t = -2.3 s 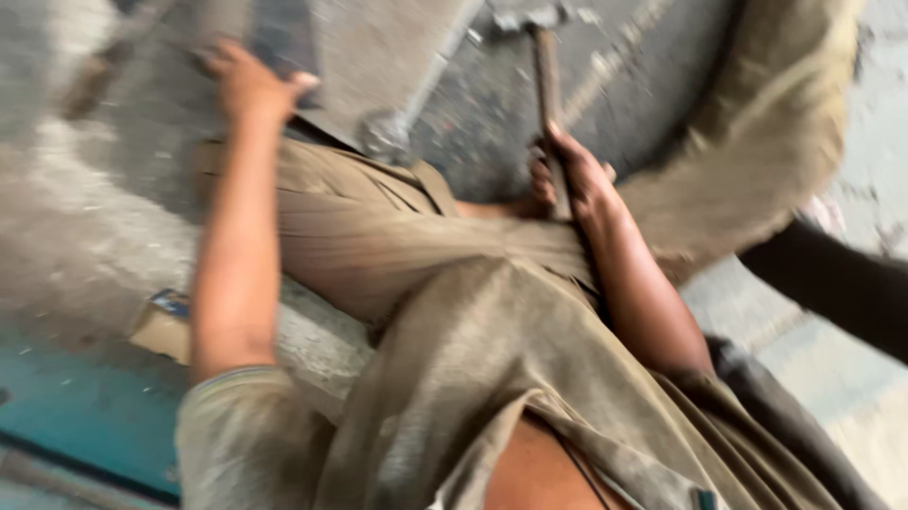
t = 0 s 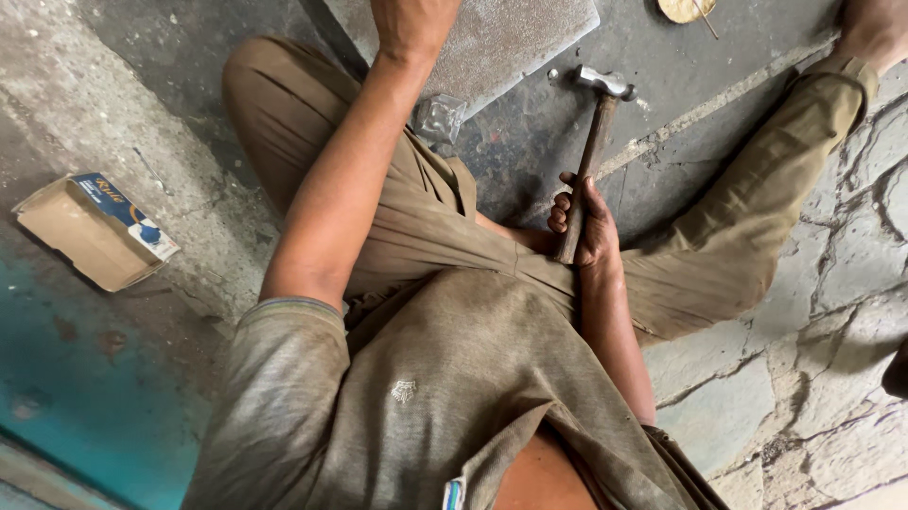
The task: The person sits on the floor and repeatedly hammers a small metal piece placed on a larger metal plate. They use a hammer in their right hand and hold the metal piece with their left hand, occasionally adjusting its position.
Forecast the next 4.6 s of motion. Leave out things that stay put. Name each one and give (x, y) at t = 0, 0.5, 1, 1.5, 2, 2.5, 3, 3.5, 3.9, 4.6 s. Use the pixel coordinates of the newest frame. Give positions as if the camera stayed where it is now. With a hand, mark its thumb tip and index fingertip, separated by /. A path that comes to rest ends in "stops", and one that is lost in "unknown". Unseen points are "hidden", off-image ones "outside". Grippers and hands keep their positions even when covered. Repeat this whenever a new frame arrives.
ball-peen hammer with wooden handle: (592, 153) (593, 155) (589, 155) (588, 153) (672, 6) outside (532, 2) (533, 34) (603, 138) (597, 152)
tapered blue-grey metal sheet: hidden hidden outside outside hidden hidden outside outside outside (480, 64)
small square metal block: (438, 119) (438, 119) (447, 121) (447, 121) hidden hidden outside outside (484, 143) (484, 143)
right hand: (591, 181)/(566, 178) (592, 182)/(565, 178) (591, 176)/(560, 174) (590, 172)/(565, 176) (640, 104)/(624, 92) (563, 3)/(552, 34) (564, 33)/(570, 26) (554, 73)/(548, 87) (602, 171)/(578, 191) (598, 170)/(571, 188)

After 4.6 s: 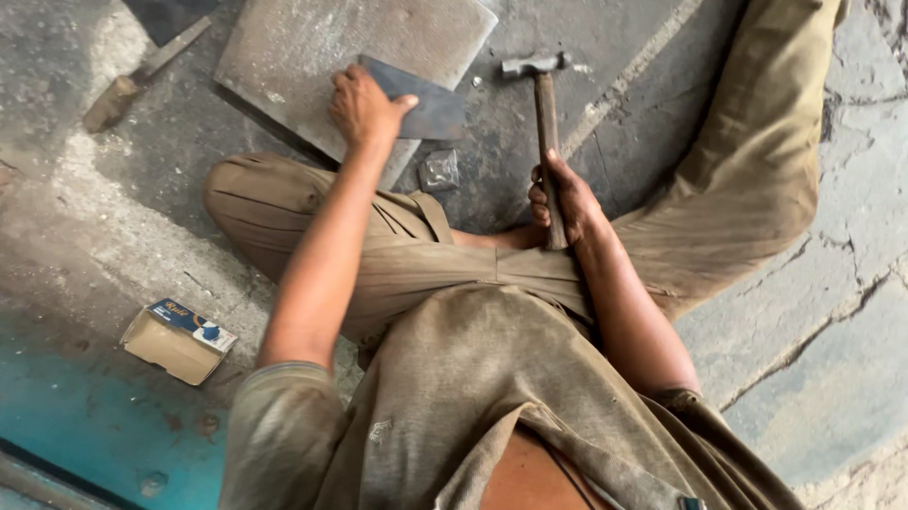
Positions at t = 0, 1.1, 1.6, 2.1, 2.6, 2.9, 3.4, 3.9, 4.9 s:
ball-peen hammer with wooden handle: (546, 139) (546, 133) (549, 138) (540, 130) (551, 138) (558, 138) (558, 148) (559, 153) (556, 138)
tapered blue-grey metal sheet: (414, 105) (366, 84) (378, 93) (364, 99) (351, 104) (374, 94) (381, 74) (362, 77) (369, 98)
left hand: (415, 103)/(351, 70) (382, 110)/(373, 128) (387, 98)/(380, 109) (381, 97)/(385, 122) (335, 125)/(310, 111) (384, 137)/(340, 95) (378, 130)/(362, 82) (362, 119)/(357, 117) (379, 124)/(371, 118)
right hand: (553, 155)/(537, 181) (552, 155)/(538, 175) (557, 154)/(543, 174) (552, 151)/(540, 171) (558, 157)/(543, 178) (559, 164)/(546, 182) (550, 177)/(545, 186) (552, 176)/(543, 188) (561, 167)/(552, 180)

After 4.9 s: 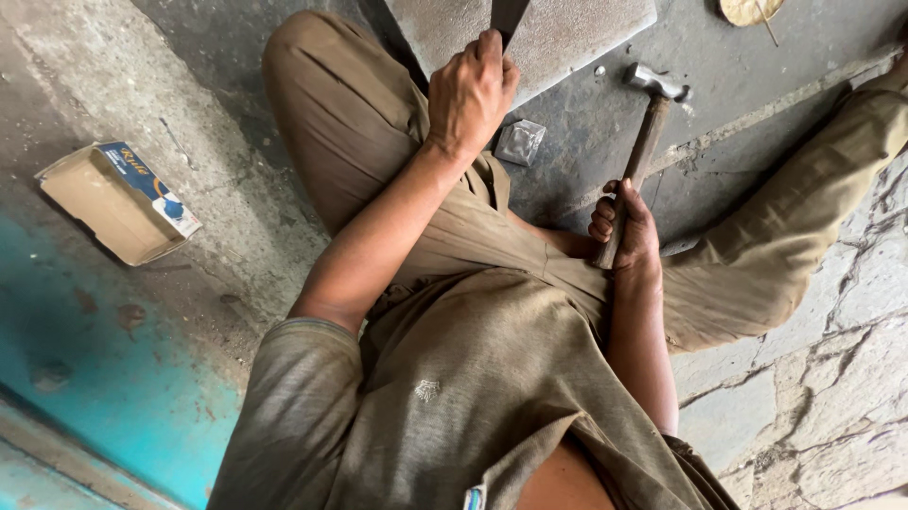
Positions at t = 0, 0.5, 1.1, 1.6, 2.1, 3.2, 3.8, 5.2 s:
ball-peen hammer with wooden handle: (640, 156) (634, 163) (634, 152) (629, 157) (662, 82) outside outside (635, 184)
tapered blue-grey metal sheet: (509, 17) outside outside outside outside outside outside outside
small square metal block: (519, 142) (519, 142) (519, 142) (521, 146) outside outside outside (570, 90)
right hand: (630, 185)/(612, 191) (624, 185)/(605, 192) (626, 179)/(604, 184) (635, 161)/(610, 168) (629, 127)/(631, 129) (678, 68)/(672, 78) (652, 84)/(649, 66) (730, 214)/(747, 212)

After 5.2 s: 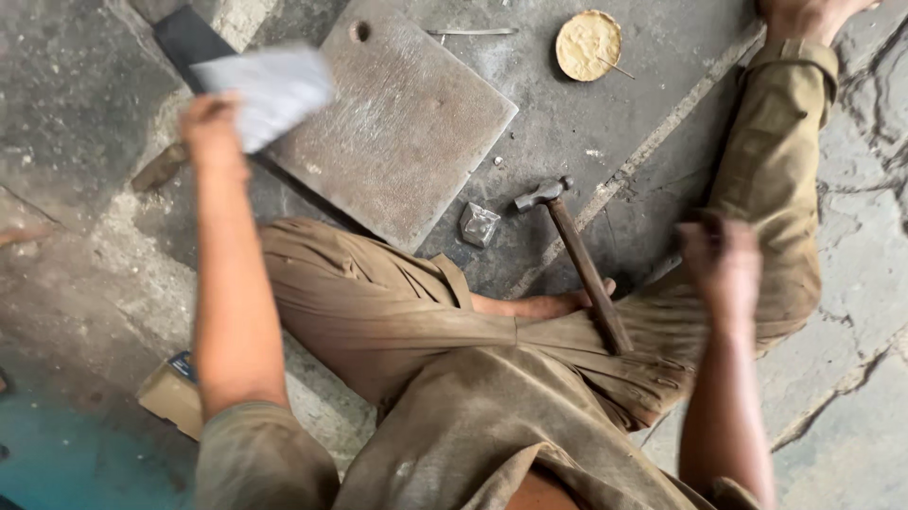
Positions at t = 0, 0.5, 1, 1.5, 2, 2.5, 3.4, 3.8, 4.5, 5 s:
ball-peen hammer with wooden handle: (579, 258) (579, 258) (579, 258) (579, 258) (579, 258) (579, 217) (580, 229) (583, 208) outside outside
tapered blue-grey metal sheet: (267, 93) (183, 80) (183, 80) (183, 80) (183, 80) (183, 80) (183, 80) hidden hidden hidden
tapered blue-grey metal sheet: hidden hidden hidden (400, 0) (402, 100) (395, 115) (392, 113) (407, 104) (430, 94) (430, 92)
left hand: (234, 99)/(231, 95) outside outside (378, 31)/(365, 48) (425, 164)/(377, 101) (417, 172)/(352, 104) (380, 57)/(365, 39) (422, 113)/(355, 84) (438, 110)/(353, 106) (439, 109)/(355, 106)
right hand: (686, 232)/(702, 222) (798, 253)/(824, 252) (805, 222)/(838, 222) (768, 240)/(792, 236) (790, 216)/(825, 207) (570, 249)/(593, 201) (585, 246)/(575, 240) (577, 230)/(578, 235) (509, 49)/(470, 33) (502, 29)/(504, 67)

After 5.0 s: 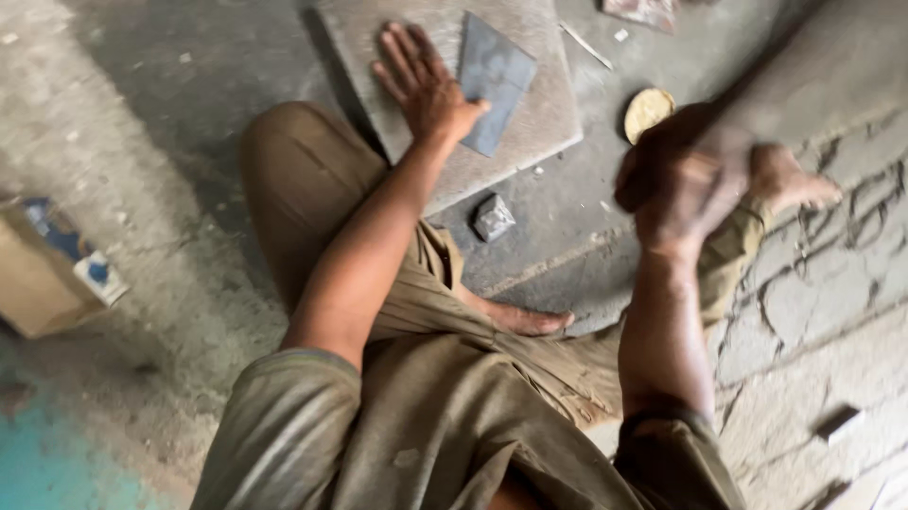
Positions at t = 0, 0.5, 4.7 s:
ball-peen hammer with wooden handle: (787, 78) (673, 107) (609, 113)
right hand: (679, 141)/(640, 163) (642, 160)/(615, 163) (596, 144)/(584, 141)

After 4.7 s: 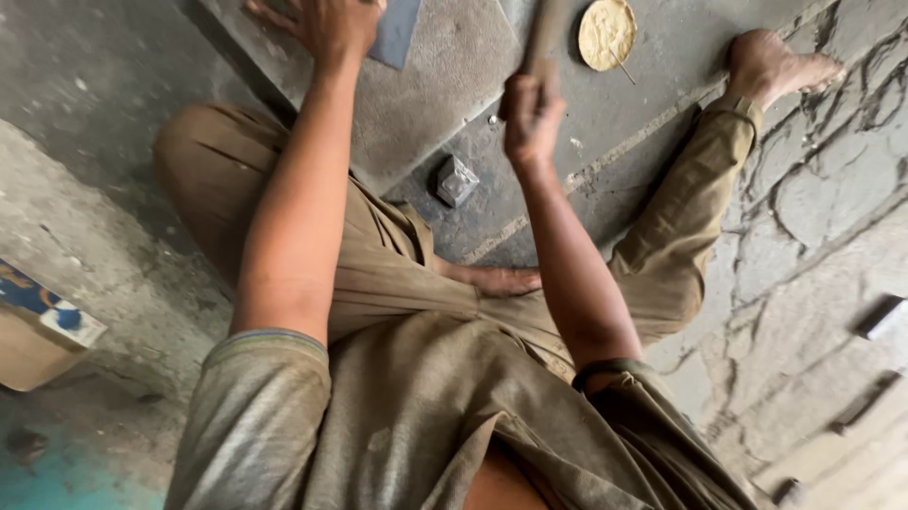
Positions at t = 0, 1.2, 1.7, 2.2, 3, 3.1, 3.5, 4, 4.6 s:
ball-peen hammer with wooden handle: (539, 40) (548, 235) (561, 217) (529, 211) stops
tapered blue-grey metal sheet: hidden (392, 55) (432, 110) (416, 91) (408, 42) (401, 52) (375, 45) (380, 54) (395, 56)
rusty brown tapered template plate: hidden hidden hidden hidden hidden hidden (430, 67) (384, 52) (396, 43)
right hand: (526, 73)/(517, 74) (566, 259)/(542, 270) (551, 247)/(560, 242) (523, 98)/(550, 74) outside unknown

